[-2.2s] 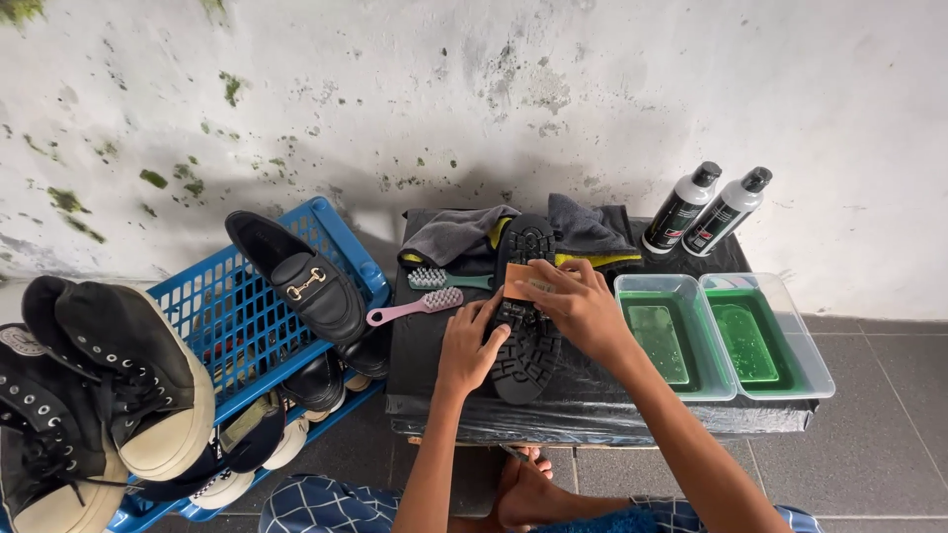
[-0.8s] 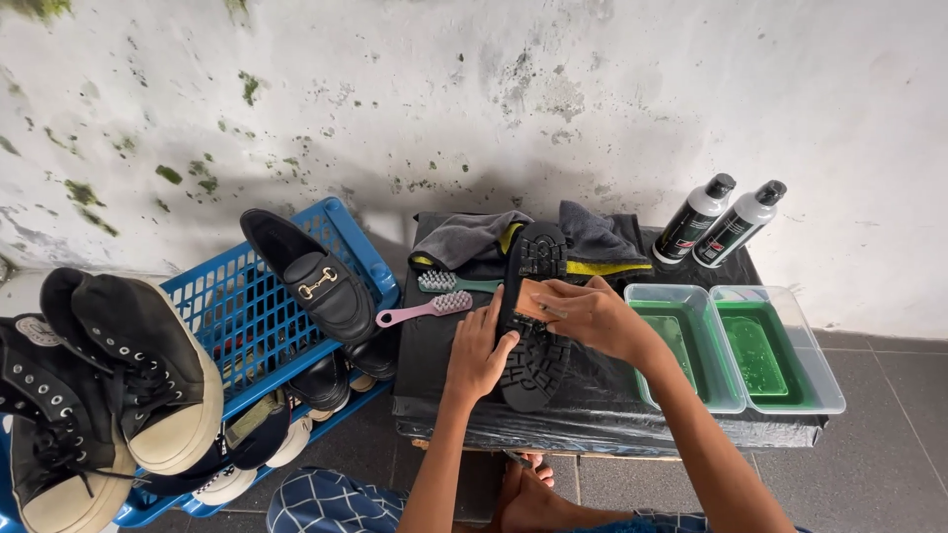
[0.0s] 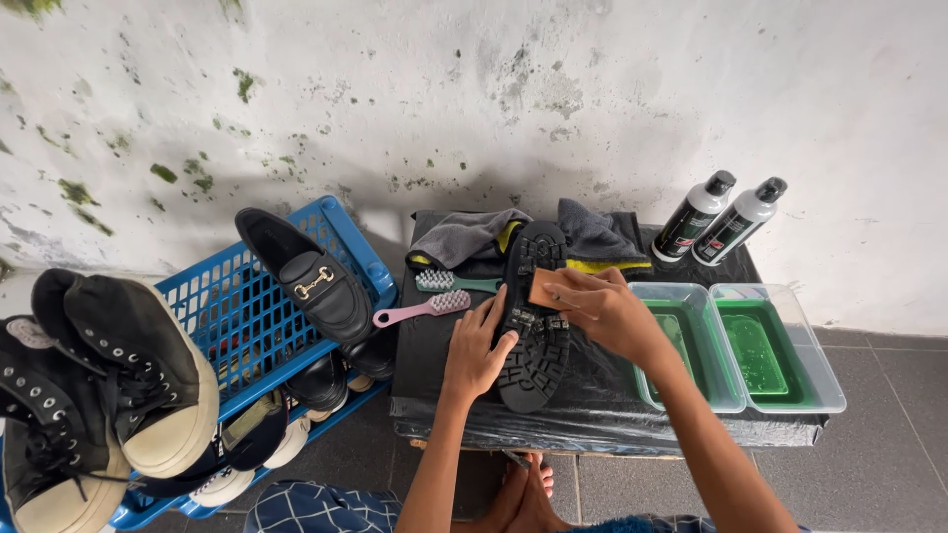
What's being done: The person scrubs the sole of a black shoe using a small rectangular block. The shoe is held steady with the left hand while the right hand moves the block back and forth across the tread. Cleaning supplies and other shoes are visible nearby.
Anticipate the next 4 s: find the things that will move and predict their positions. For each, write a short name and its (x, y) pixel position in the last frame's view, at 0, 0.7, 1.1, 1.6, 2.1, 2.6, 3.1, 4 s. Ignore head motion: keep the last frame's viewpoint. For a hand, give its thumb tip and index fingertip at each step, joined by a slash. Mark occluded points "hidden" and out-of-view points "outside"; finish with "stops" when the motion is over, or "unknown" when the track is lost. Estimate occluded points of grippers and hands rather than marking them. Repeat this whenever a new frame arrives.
small orange rectangular block: (550, 289) (540, 292) (533, 291) (526, 299) (529, 299) (538, 288) (531, 302) (542, 276)
right hand: (564, 315)/(550, 289) (556, 315)/(542, 296) (546, 313)/(530, 291) (533, 322)/(519, 297) (536, 321)/(525, 297) (543, 310)/(531, 291) (538, 322)/(526, 302) (547, 293)/(534, 271)

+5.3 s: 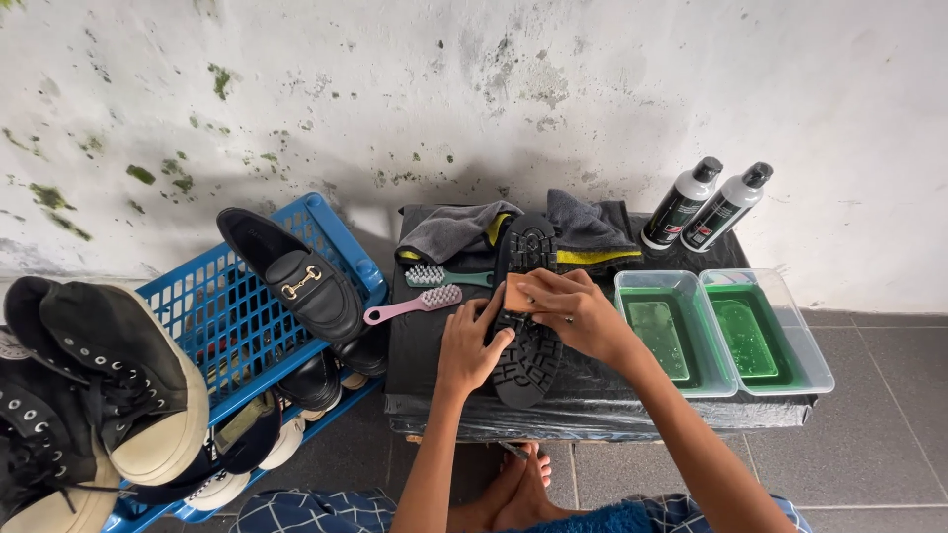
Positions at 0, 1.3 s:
right hand: (533, 315)/(518, 287) (552, 319)/(532, 285)

